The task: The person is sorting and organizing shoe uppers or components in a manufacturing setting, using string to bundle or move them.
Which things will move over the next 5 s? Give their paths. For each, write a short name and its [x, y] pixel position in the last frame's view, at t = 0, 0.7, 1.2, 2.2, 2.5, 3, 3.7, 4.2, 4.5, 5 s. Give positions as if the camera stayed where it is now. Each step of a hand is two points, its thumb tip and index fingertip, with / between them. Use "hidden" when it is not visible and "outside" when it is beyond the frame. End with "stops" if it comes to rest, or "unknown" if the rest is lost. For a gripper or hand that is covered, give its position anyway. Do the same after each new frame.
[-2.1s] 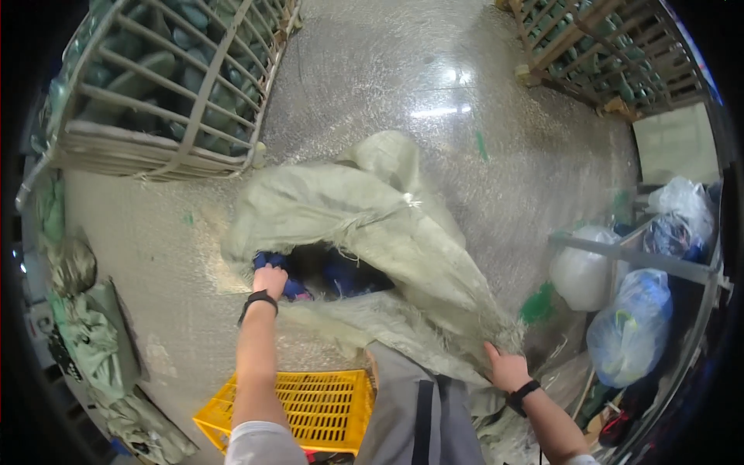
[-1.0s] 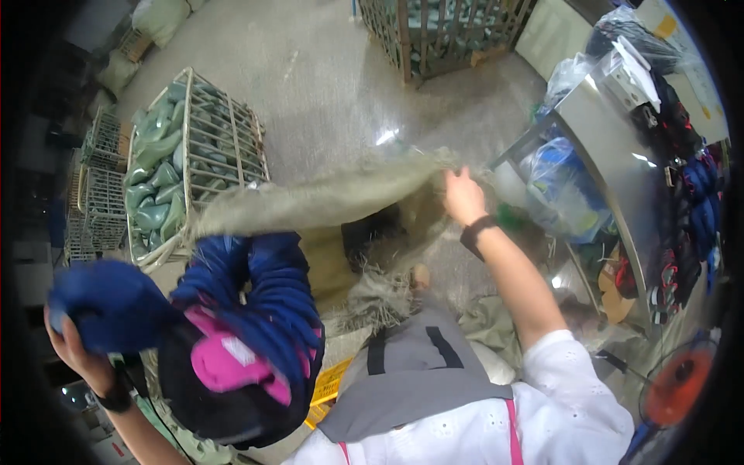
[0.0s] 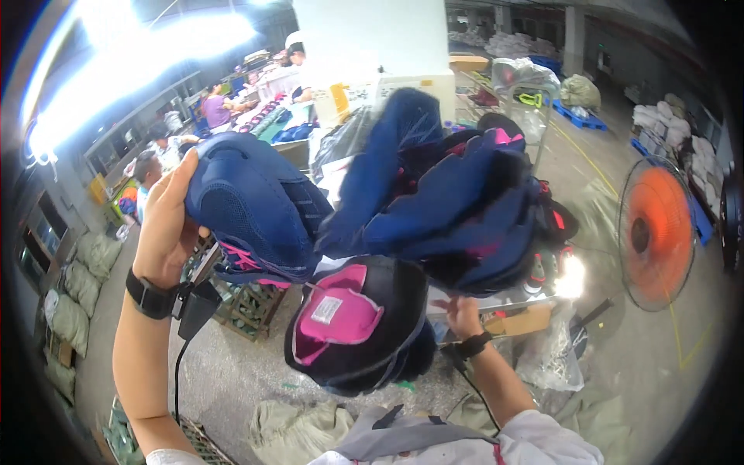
stack of blue and pink shoe uppers: [256, 209] [354, 216] [353, 237] [354, 234] [358, 246] [346, 258] [346, 268] [343, 263] [344, 254] [349, 254]
stack of blue and pink shoe uppers with white string: [448, 215] [436, 231] [452, 247] [447, 248] [456, 259] [449, 269] [455, 276] [452, 274] [453, 257] [457, 250]
left hand: [198, 147]/[218, 158] [376, 273]/[383, 248] [345, 291]/[357, 285] [395, 224]/[403, 213] [406, 244]/[414, 240] [360, 242]/[365, 234] [378, 250]/[375, 250] [371, 259]/[381, 249] [385, 282]/[397, 267] [366, 301]/[379, 291]
right hand: [459, 298]/[452, 292] [437, 299]/[448, 276] [438, 296]/[423, 285] [421, 210]/[419, 210] [424, 231]/[421, 227] [431, 238]/[429, 232] [448, 244]/[442, 240] [418, 248]/[413, 238] [418, 268]/[403, 247] [440, 275]/[427, 273]

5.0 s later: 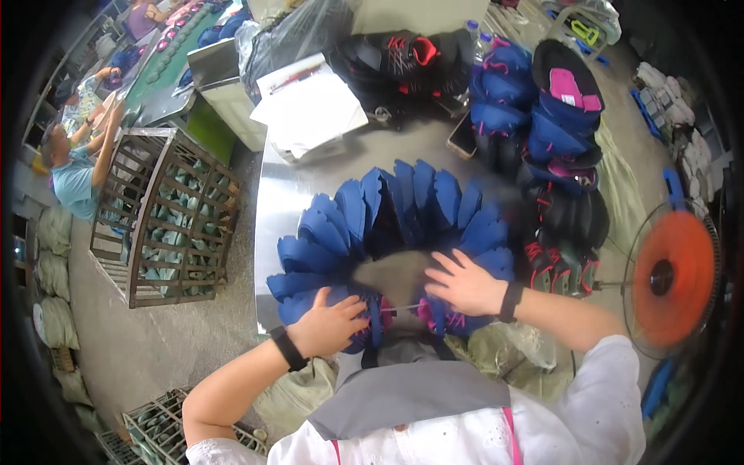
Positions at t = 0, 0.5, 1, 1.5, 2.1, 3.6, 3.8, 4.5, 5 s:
stack of blue and pink shoe uppers: [312, 256] [311, 258] [298, 272] [291, 271] [291, 267] [296, 276] [298, 276] [296, 252] [296, 252]
stack of blue and pink shoe uppers with white string: [471, 238] [464, 261] [456, 238] [445, 220] [445, 220] [445, 220] [445, 220] [455, 242] [443, 243]
small dark thread snips: hidden hidden hidden hidden [381, 234] [373, 225] [374, 216] [430, 196] [459, 171]
left hand: [347, 339]/[364, 320] [360, 241]/[357, 237] [375, 239]/[368, 235] [355, 220]/[351, 219] [359, 215]/[357, 217] [364, 208]/[360, 209] [373, 202]/[368, 202] [414, 170]/[417, 180] [428, 204]/[428, 181]
right hand: [450, 298]/[431, 290] [439, 214]/[440, 210] [401, 145]/[403, 151] [421, 131]/[418, 121] [397, 248]/[391, 247] [370, 231]/[376, 231] [373, 223]/[377, 228] [421, 182]/[417, 174] [439, 168]/[435, 173]

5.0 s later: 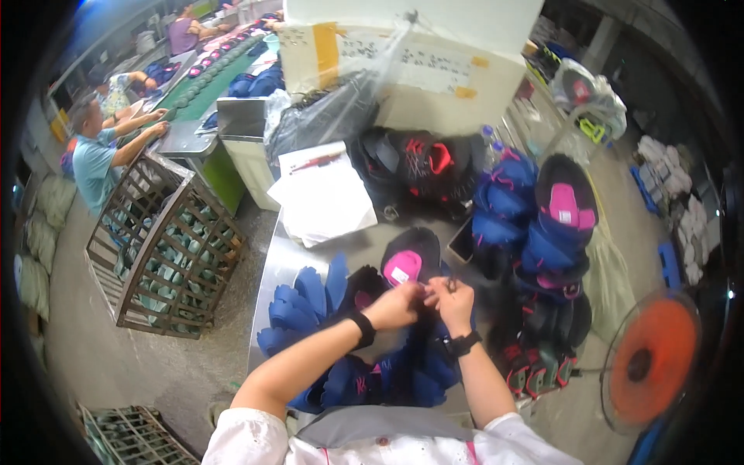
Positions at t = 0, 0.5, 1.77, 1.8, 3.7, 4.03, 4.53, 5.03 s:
stack of blue and pink shoe uppers: [296, 337] [296, 337] [289, 306] [291, 306] [209, 75] [255, 40] [275, 86] [263, 75]
stack of blue and pink shoe uppers with white string: [428, 343] [447, 336] [463, 329] [464, 329] hidden hidden hidden [459, 323]
left hand: [420, 309]/[422, 289] [446, 296]/[442, 282] [302, 390]/[290, 368] [297, 388]/[285, 365] [166, 149]/[151, 112] [218, 75]/[212, 47] [243, 88]/[241, 75] [246, 79]/[248, 68]
right hand: [434, 281]/[430, 284] [517, 257]/[507, 256] [386, 379]/[391, 377] [385, 379]/[389, 377] [194, 84]/[206, 75] [248, 28]/[259, 24] [289, 73]/[291, 71] [224, 142]/[226, 152]

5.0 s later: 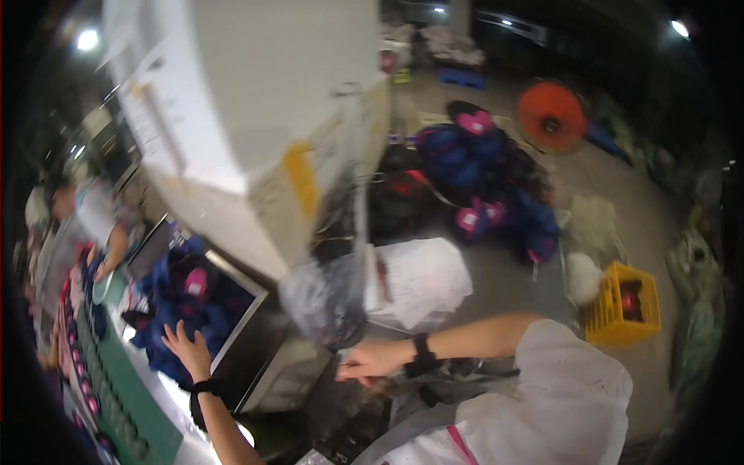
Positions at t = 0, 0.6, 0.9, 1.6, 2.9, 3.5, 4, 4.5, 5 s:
stack of blue and pink shoe uppers with white string: [523, 221] [523, 221] [522, 218] [567, 322] hidden hidden hidden hidden hidden
small dark thread snips: hidden [528, 279] [534, 283] [607, 244] hidden hidden hidden hidden hidden
left hand: [193, 332]/[178, 319] [461, 242]/[455, 217] [455, 224]/[451, 220] [515, 397]/[524, 393] unknown
right hand: [343, 374]/[351, 378] [525, 281]/[521, 278] [529, 284]/[528, 284] [612, 236]/[607, 224] unknown

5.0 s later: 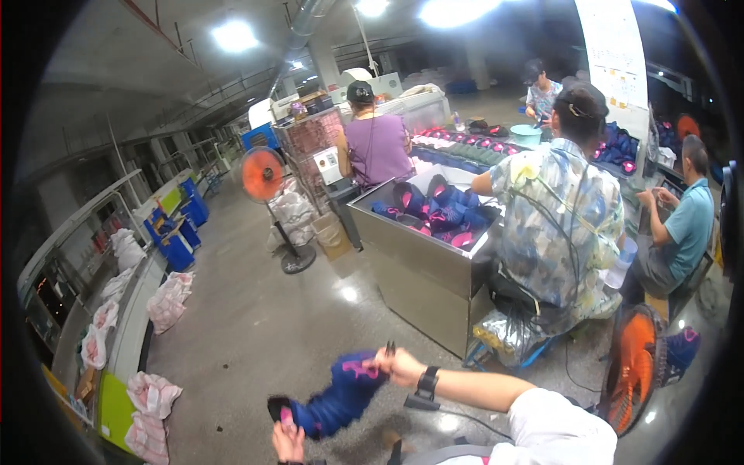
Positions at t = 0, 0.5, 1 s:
stack of blue and pink shoe uppers with white string: [335, 401] [418, 177] [448, 197]
small dark thread snips: [389, 349] [461, 207] hidden
left hand: [278, 422]/[284, 424] [373, 198]/[379, 199] [422, 210]/[421, 216]
right hand: [375, 358]/[380, 362] [451, 205]/[449, 212] [443, 224]/[447, 228]

